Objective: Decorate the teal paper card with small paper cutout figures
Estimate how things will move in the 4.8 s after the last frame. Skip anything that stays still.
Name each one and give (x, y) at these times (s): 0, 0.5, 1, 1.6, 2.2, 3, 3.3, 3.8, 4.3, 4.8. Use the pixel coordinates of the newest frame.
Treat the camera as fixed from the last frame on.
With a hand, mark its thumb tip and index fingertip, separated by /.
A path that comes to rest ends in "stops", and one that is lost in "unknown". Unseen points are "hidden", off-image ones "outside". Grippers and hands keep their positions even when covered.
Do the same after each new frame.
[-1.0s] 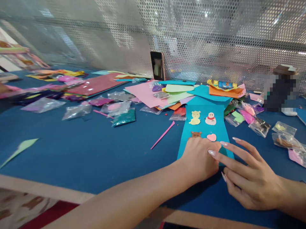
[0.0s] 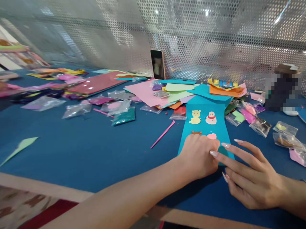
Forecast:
left hand: (211, 154)/(210, 157) (211, 154)/(212, 154) (211, 154)/(213, 155) (213, 157)/(212, 159) (213, 157)/(212, 159) (214, 157)/(213, 160) (215, 157)/(213, 159) (215, 158)/(214, 158) stops
right hand: (228, 180)/(225, 177) (228, 181)/(222, 178) (229, 182)/(223, 180) (228, 184)/(223, 180) (228, 187)/(224, 182) (228, 191)/(222, 186) (228, 191)/(222, 187) (230, 189)/(223, 186) (230, 189)/(223, 186) (216, 217)/(225, 213)

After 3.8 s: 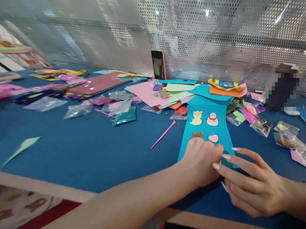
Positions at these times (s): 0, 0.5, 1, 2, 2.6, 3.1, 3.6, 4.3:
right hand: (230, 190)/(224, 187) (230, 189)/(223, 186) (216, 218)/(226, 214) (216, 200)/(220, 201) (214, 193)/(218, 196) (216, 189)/(218, 194) (217, 189)/(219, 194) (216, 186)/(218, 191)

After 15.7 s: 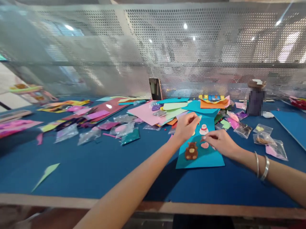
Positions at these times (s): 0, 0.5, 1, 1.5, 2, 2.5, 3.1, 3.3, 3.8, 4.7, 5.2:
mint green craft tool: (198, 121) (212, 145) (211, 138) (210, 133) hidden hidden hidden (211, 134) hidden hidden (210, 135)
left hand: (201, 121)/(198, 128) (210, 141)/(208, 130) (216, 141)/(211, 138) (213, 137)/(209, 138) (210, 132)/(210, 131) (211, 134)/(208, 128) (211, 137)/(207, 140) (210, 138)/(207, 143) (212, 137)/(202, 139) (215, 147)/(205, 146) (213, 141)/(206, 142)
right hand: (203, 141)/(205, 150) (211, 137)/(208, 131) (213, 139)/(206, 130) (212, 129)/(209, 136) (211, 130)/(213, 146) (210, 132)/(209, 137) (212, 131)/(215, 141) (210, 132)/(213, 139) (210, 135)/(208, 142) (207, 136)/(212, 145) (209, 133)/(214, 141)

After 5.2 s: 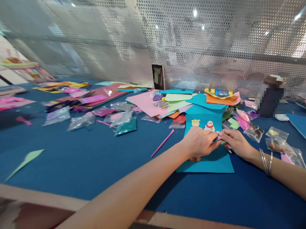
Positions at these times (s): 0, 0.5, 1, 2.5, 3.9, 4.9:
left hand: (221, 141)/(212, 141) (217, 143)/(210, 146) (220, 143)/(207, 146) (216, 147)/(208, 149) (216, 133)/(210, 134) (215, 137)/(211, 137)
right hand: (218, 133)/(222, 142) (220, 128)/(224, 137) (216, 137)/(223, 148) (214, 143)/(223, 153) (221, 135)/(217, 139) (216, 142)/(216, 147)

